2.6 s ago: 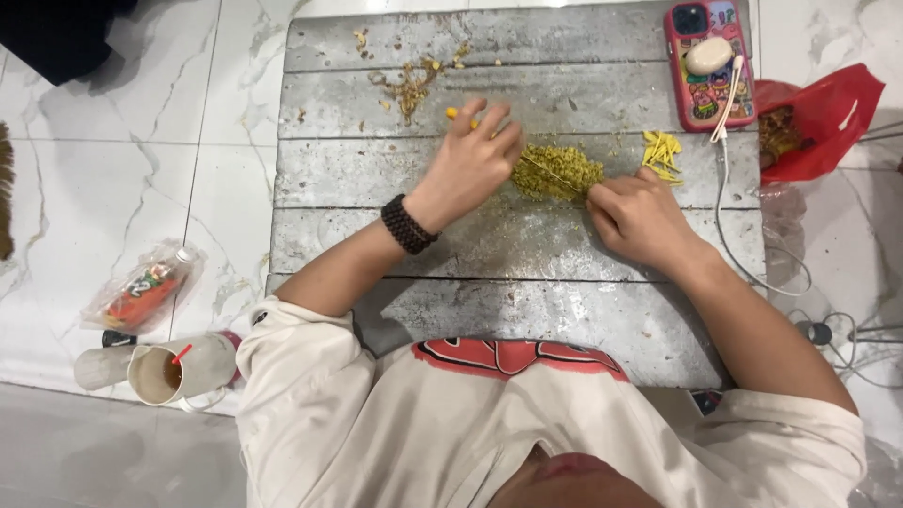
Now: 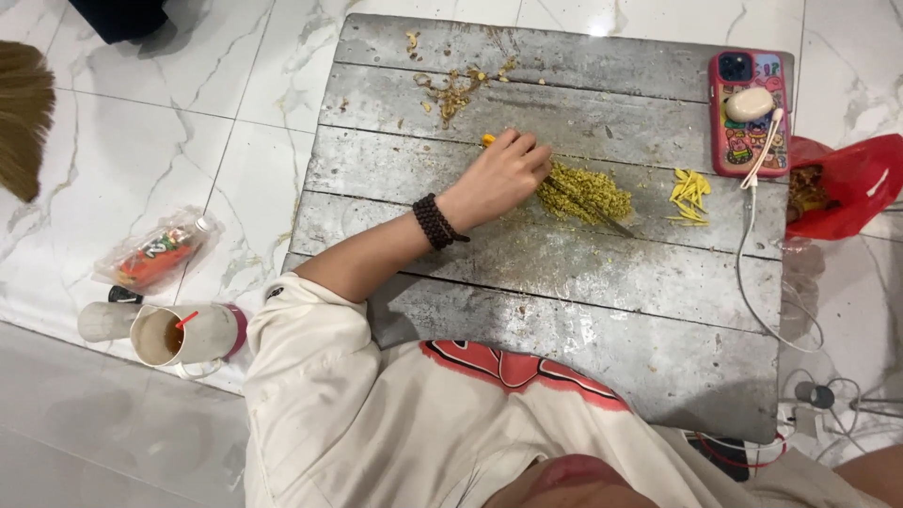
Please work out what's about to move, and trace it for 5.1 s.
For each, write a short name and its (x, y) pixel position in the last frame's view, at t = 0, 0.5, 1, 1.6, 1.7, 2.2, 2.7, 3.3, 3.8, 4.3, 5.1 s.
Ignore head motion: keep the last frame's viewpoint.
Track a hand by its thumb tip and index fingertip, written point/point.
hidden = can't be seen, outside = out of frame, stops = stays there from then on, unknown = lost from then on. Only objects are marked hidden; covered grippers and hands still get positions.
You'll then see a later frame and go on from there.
left hand: (537, 168)/(538, 170) (538, 167)/(539, 169) (539, 175)/(541, 170) (535, 187)/(544, 169) (536, 188)/(547, 169) (539, 164)/(543, 169) (542, 164)/(547, 168) (534, 168)/(551, 156) (548, 160)/(548, 165) (539, 157)/(544, 161) (542, 160)/(559, 149)

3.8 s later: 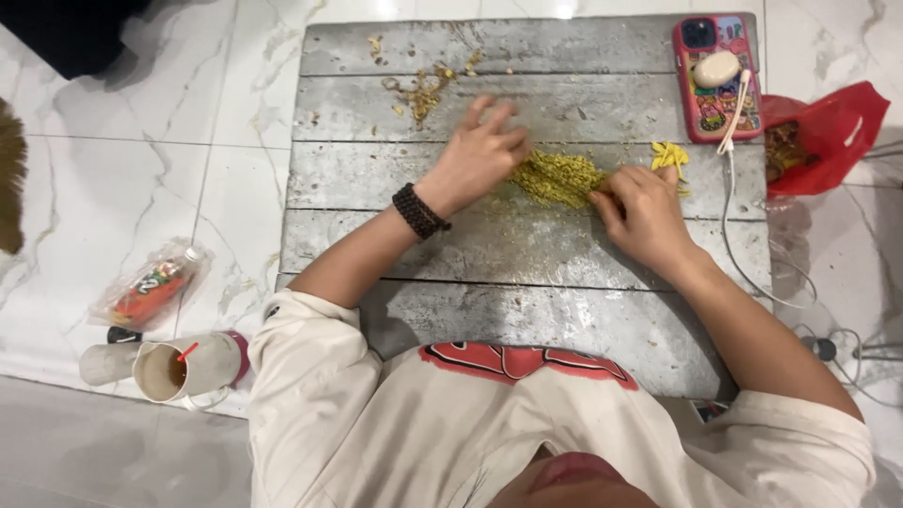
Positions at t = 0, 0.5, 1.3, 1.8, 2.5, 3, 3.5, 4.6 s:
left hand: (520, 147)/(521, 151) (511, 145)/(516, 148) (516, 147)/(530, 133) (521, 138)/(521, 144) stops

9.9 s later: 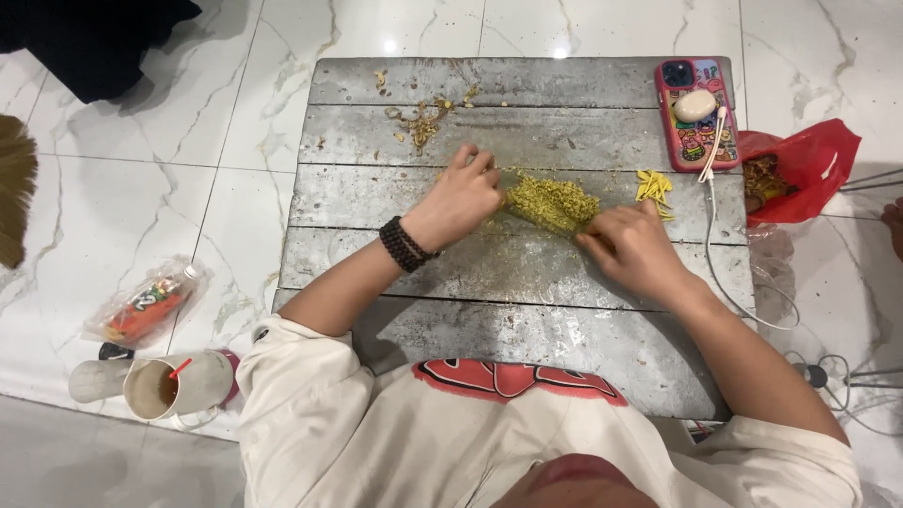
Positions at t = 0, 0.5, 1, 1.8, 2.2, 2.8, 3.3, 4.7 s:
knife with yellow handle: (519, 205) (531, 194) (532, 198) (536, 187) (532, 191) (535, 190) stops
left hand: (495, 195)/(495, 199) (513, 179)/(514, 182) (519, 174)/(514, 178) (513, 184)/(525, 171) (507, 190)/(516, 177) (513, 188)/(519, 175) (524, 179)/(531, 167) (516, 193)/(524, 178)

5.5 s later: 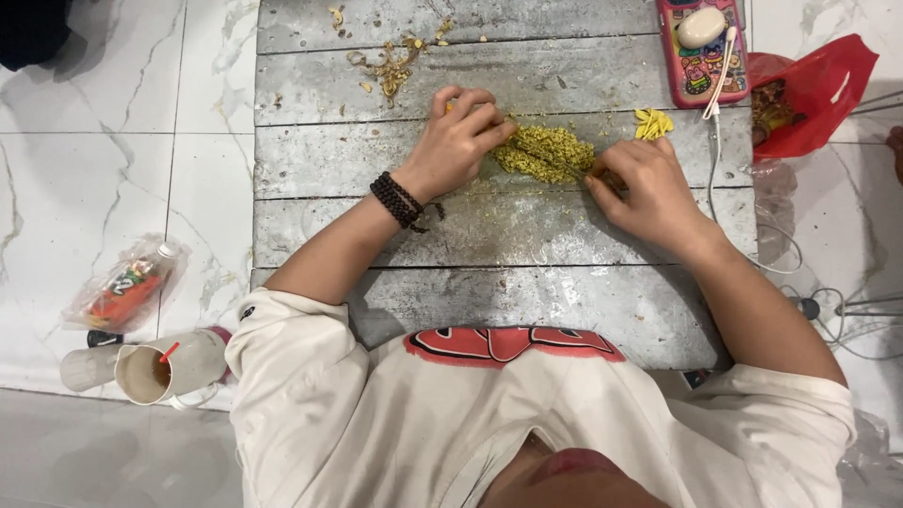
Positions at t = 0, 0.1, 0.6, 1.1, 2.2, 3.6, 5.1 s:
knife with yellow handle: (522, 147) (522, 147) (530, 136) (523, 139) (519, 151) (515, 148) (467, 164)
left hand: (488, 133)/(514, 128) (492, 131)/(514, 126) (500, 118)/(522, 114) (500, 140)/(511, 122) (503, 155)/(510, 134) (690, 312)/(729, 297) (423, 210)/(434, 200)
right hand: (588, 185)/(598, 182) (587, 185)/(596, 183) (584, 184)/(600, 190) (584, 183)/(600, 191) (583, 184)/(597, 191) (582, 182)/(595, 179) (535, 196)/(539, 142)

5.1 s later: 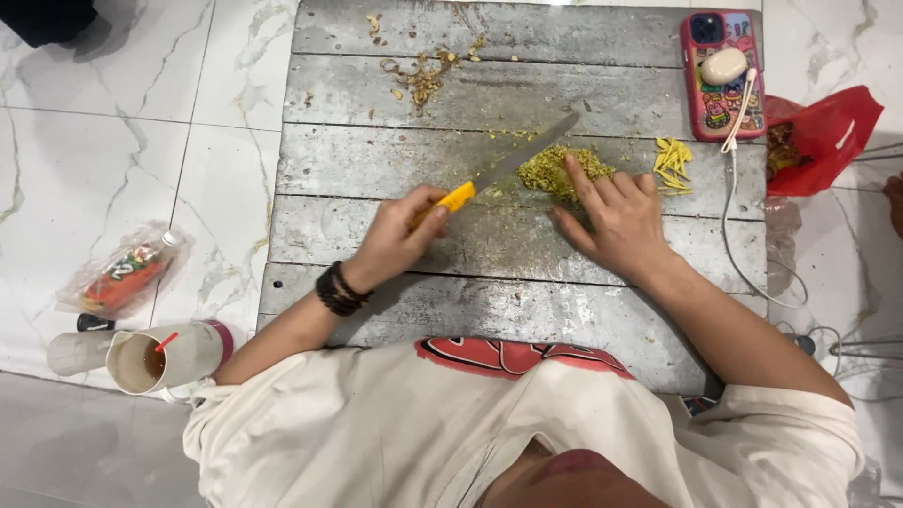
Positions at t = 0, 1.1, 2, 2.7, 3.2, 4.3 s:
knife with yellow handle: (494, 174) (516, 189) (533, 183) (533, 178) (530, 174) (471, 181)
left hand: (447, 215)/(458, 207) (463, 209)/(482, 190) (473, 209)/(500, 193) (477, 205)/(501, 189) (468, 201)/(498, 185) (415, 200)/(427, 179)
right hand: (557, 210)/(566, 159) (540, 217)/(527, 179) (525, 219)/(512, 186) (542, 217)/(526, 199) (544, 216)/(521, 189) (561, 201)/(560, 154)

